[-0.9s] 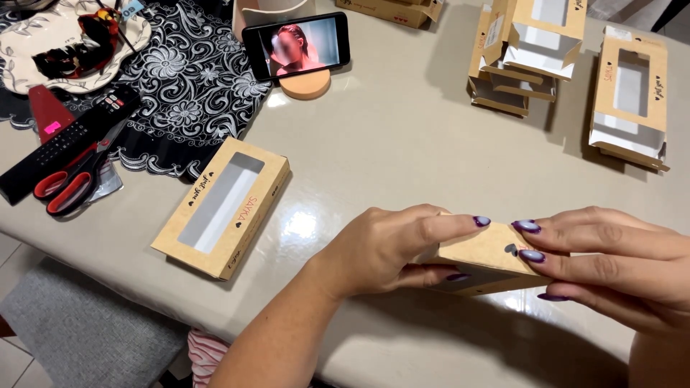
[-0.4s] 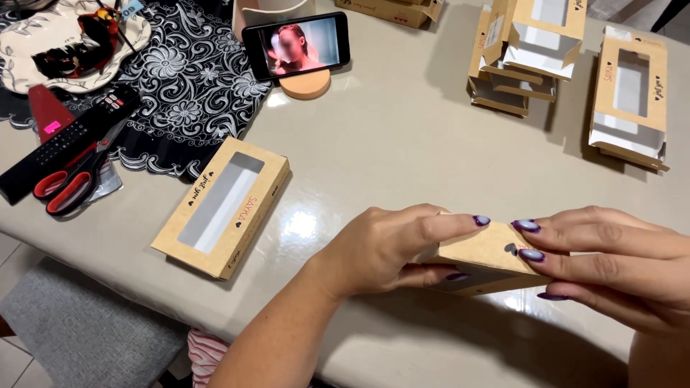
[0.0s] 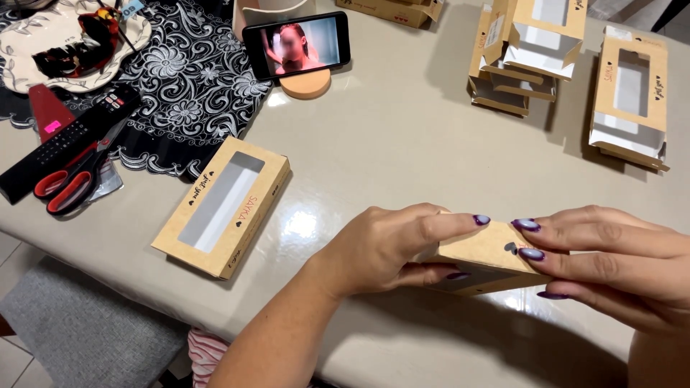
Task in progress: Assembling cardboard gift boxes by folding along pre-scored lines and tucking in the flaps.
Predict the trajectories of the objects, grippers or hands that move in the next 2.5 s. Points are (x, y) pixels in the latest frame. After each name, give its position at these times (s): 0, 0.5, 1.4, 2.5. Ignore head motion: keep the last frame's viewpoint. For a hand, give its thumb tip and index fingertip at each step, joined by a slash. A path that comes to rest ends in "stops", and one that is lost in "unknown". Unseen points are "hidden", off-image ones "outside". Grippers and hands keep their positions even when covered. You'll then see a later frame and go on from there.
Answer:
kraft cardboard window gift box: (487, 254) (488, 254) (488, 255) (473, 230)
left hand: (454, 268)/(471, 225) (453, 267)/(471, 227) (455, 268)/(472, 227) (445, 243)/(454, 192)
right hand: (550, 293)/(533, 260) (550, 293)/(533, 258) (549, 296)/(531, 260) (525, 246)/(526, 200)

